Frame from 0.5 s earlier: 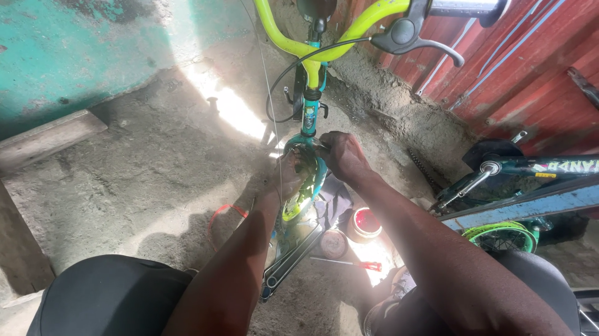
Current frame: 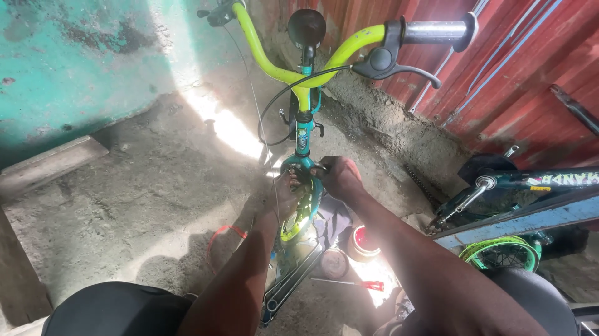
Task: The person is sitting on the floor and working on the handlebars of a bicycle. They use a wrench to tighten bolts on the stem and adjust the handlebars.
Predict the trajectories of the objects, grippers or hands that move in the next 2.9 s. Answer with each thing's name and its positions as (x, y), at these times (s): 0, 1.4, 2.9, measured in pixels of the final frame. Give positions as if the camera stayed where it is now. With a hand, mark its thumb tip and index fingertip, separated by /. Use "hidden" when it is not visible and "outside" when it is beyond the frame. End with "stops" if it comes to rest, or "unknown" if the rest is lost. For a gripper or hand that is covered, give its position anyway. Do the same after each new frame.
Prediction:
metal wrench: (324, 168) (318, 172) (347, 168)
left hand: (310, 186)/(303, 175) (291, 165)/(285, 170) (314, 172)/(320, 163)

